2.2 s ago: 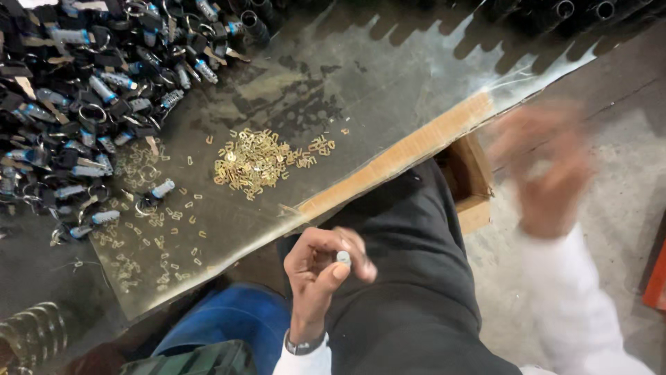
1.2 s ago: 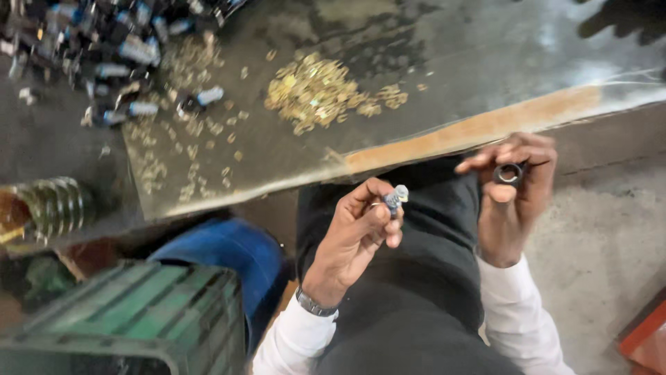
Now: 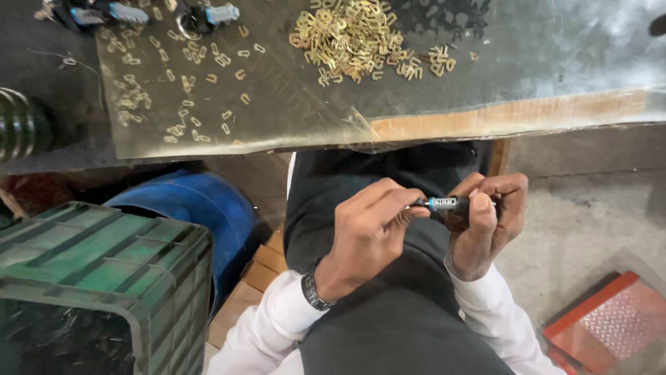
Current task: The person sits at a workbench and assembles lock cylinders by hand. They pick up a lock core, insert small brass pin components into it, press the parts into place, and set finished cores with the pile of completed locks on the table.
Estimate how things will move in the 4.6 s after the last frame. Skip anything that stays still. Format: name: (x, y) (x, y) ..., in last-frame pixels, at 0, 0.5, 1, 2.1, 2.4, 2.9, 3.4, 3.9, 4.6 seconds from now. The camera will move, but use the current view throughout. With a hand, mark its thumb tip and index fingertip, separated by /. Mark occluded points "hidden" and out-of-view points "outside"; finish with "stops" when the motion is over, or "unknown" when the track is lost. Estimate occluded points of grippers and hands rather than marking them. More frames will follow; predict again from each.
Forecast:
silver lock core with blue band and keys: (441, 204) (462, 217) hidden hidden hidden hidden hidden hidden hidden
black cylindrical lock housing: (470, 205) (470, 219) hidden hidden hidden hidden hidden hidden hidden
silver lock core with blue band and keys: (220, 14) (220, 14) (220, 14) (406, 188) (409, 177) (401, 182) (389, 177) (392, 184) (406, 182)
small brass clip: hidden hidden hidden hidden hidden hidden hidden (359, 183) (403, 179)
left hand: (422, 208)/(418, 194) (441, 223)/(455, 205) (338, 132)/(320, 100) (306, 104)/(327, 74) (270, 97)/(280, 68) (296, 138)/(276, 104) (323, 148)/(298, 111) (355, 175)/(351, 161) (395, 180)/(393, 172)
right hand: (481, 192)/(481, 195) (481, 191)/(472, 204) (612, 184)/(564, 162) (405, 194)/(376, 188) (408, 186)/(387, 189) (406, 192)/(386, 192) (390, 189)/(370, 181) (388, 203)/(375, 184) (425, 182)/(402, 181)

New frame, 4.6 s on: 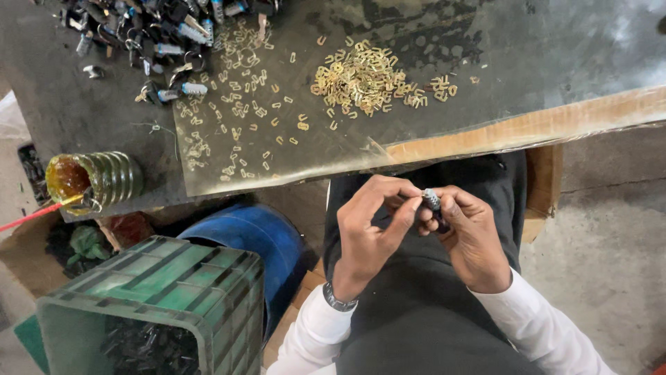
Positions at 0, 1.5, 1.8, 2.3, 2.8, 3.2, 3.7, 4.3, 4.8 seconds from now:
silver lock core with blue band and keys: (431, 200) (427, 212) (420, 208) (431, 181) (455, 212) (459, 225) (587, 179) hidden hidden
black cylindrical lock housing: hidden hidden outside (595, 163) (492, 217) (487, 229) (586, 196) hidden hidden
silver lock core with blue band and keys: (193, 90) (193, 90) (193, 90) (193, 90) (193, 90) (193, 90) (193, 90) (219, 86) (241, 83)
left hand: (415, 198)/(411, 190) (419, 222)/(422, 210) (414, 215)/(418, 207) (411, 191)/(437, 172) (438, 223)/(432, 214) (447, 235)/(451, 233) (469, 217)/(473, 200) (201, 53)/(192, 34) (235, 92)/(237, 77)
right hand: (450, 198)/(429, 199) outside outside (600, 181)/(622, 162) (516, 203)/(511, 200) (479, 202)/(478, 218) (614, 167)/(603, 179) (508, 197)/(492, 180) (469, 202)/(453, 197)

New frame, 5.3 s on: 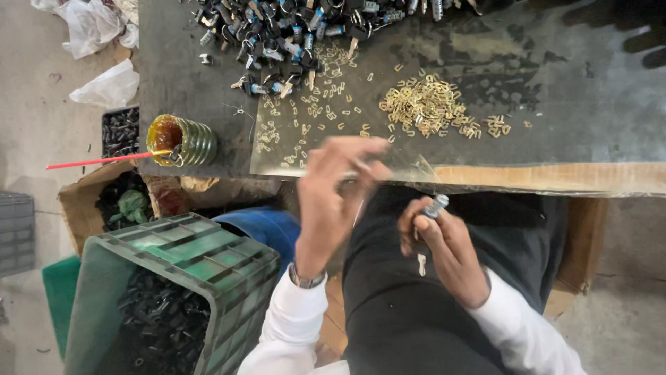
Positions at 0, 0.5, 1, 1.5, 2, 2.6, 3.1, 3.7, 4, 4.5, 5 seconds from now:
silver lock core with blue band and keys: (435, 206) (454, 223) (454, 225) (451, 221) (449, 223) (448, 231) (458, 233) (458, 235) (453, 241) (443, 234) (441, 217)
small brass clip: hidden (366, 127) (366, 127) (366, 133) hidden hidden (449, 216) (455, 217) hidden hidden hidden
left hand: (380, 167)/(380, 148) (369, 181)/(346, 137) (286, 158)/(288, 159) (384, 172)/(369, 136) (367, 169)/(343, 139) (362, 199)/(360, 193) (440, 222)/(439, 211) (449, 228)/(449, 218) (447, 239)/(452, 208) (450, 240)/(455, 231) (445, 223)/(459, 209)
right hand: (419, 213)/(407, 216) (464, 227)/(436, 226) (465, 225)/(439, 231) (459, 225)/(437, 223) (456, 227)/(437, 224) (451, 241)/(451, 237) (465, 243)/(461, 242) (461, 246)/(462, 245) (447, 257)/(459, 247) outside outside

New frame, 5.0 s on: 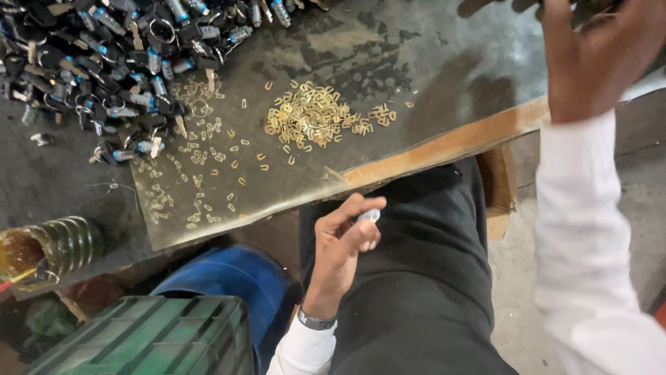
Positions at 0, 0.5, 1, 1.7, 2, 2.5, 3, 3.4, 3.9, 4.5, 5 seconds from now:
silver lock core with blue band and keys: (369, 217) (379, 216) (404, 224) (438, 244) (449, 239) (480, 228) (451, 229) (412, 169) (386, 144) (379, 142) (378, 138)
black cylindrical lock housing: hidden (494, 189) (447, 225) (452, 243) (462, 235) (491, 230) (463, 230) (435, 172) (454, 134) (446, 167) (446, 181)
left hand: (374, 224)/(382, 202) (371, 224)/(383, 224) (394, 230)/(398, 225) (420, 259)/(428, 241) (441, 245)/(435, 242) (465, 232)/(468, 217) (438, 232)/(436, 222) (390, 171)/(389, 154) (376, 144)/(370, 134) (390, 166)/(388, 149) (382, 161)/(384, 147)
right hand: (551, 8)/outside (474, 191)/(481, 177) (451, 230)/(451, 212) (439, 220)/(449, 238) (455, 212)/(461, 229) (489, 204)/(489, 222) (472, 205)/(454, 225) (437, 143)/(422, 162) (438, 119)/(432, 130) (456, 148)/(436, 156) (457, 168)/(445, 167)

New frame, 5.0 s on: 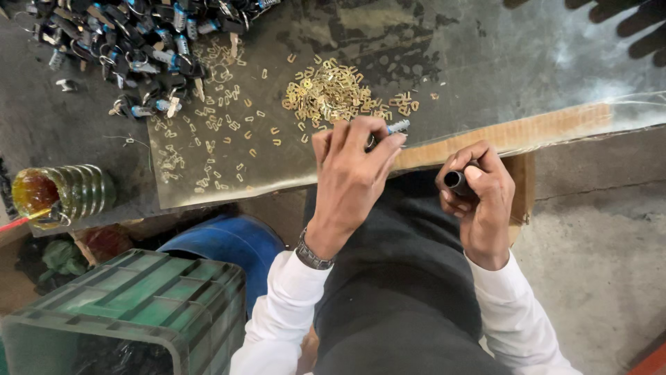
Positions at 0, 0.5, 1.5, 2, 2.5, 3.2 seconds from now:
silver lock core with blue band and keys: (396, 127) (396, 127) (396, 127) (396, 127) (396, 127) (413, 176)
black cylindrical lock housing: (460, 181) (456, 198) (441, 212) (453, 200) (458, 196) (475, 180)
small silver metal ring: hidden (415, 194) (430, 213) (451, 199) (453, 195) (465, 178)
left hand: (397, 152)/(401, 137) (412, 207)/(408, 182) (439, 226)/(428, 195) (434, 210)/(424, 190) (389, 150)/(373, 120) (394, 186)/(397, 191)
right hand: (474, 170)/(461, 167) (476, 184)/(461, 185) (458, 200)/(447, 196) (468, 185)/(454, 188) (451, 196)/(453, 185) (435, 189)/(435, 161)

